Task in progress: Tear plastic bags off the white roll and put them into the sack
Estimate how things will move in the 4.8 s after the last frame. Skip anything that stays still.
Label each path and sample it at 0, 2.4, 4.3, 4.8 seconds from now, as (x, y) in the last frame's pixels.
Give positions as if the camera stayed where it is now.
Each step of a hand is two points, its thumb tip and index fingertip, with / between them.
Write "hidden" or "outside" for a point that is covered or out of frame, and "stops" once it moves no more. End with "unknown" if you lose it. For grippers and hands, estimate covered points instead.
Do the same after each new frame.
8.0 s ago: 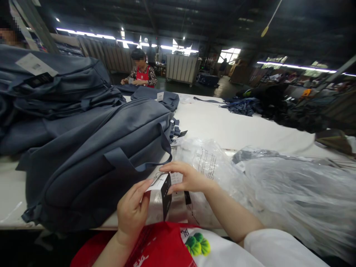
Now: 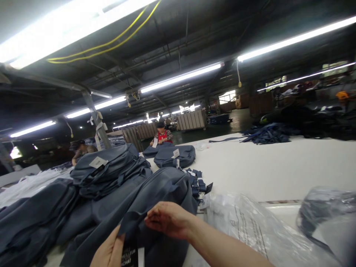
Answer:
black and white paper hang tags: (132, 256) (162, 238) outside outside
navy blue backpack: (146, 215) (142, 216) (129, 254) (118, 263)
right hand: (156, 208)/(154, 212) (163, 244)/(162, 238) (159, 172)/(155, 169) (150, 210)/(135, 184)

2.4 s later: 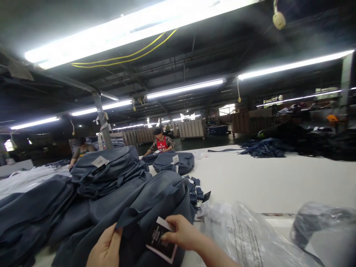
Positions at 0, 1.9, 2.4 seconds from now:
black and white paper hang tags: (162, 240) outside outside
navy blue backpack: (146, 215) (128, 255) (119, 261)
left hand: (119, 225)/(123, 223) outside outside
right hand: (164, 245)/(162, 239) (162, 176)/(159, 172) (153, 210)/(139, 184)

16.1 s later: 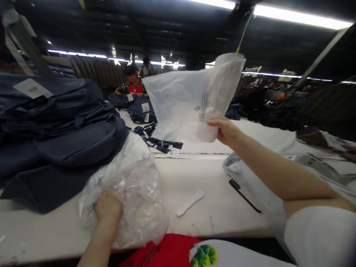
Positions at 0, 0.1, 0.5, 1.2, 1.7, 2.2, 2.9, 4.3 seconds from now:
white roll of plastic bags: (222, 95) (204, 114) (192, 153) (190, 156) (190, 159) (190, 159) (190, 159) (194, 158)
clear plastic sack of white pieces: hidden (122, 195) (123, 197) (135, 195) (126, 188) (115, 176) (117, 176) (119, 184)
right hand: (206, 122)/(202, 117) (193, 138)/(190, 131) (183, 168)/(184, 162) (184, 172)/(193, 158) (148, 206)/(140, 198) (148, 173)/(148, 165) (146, 179)/(144, 166) (198, 194)/(193, 195)

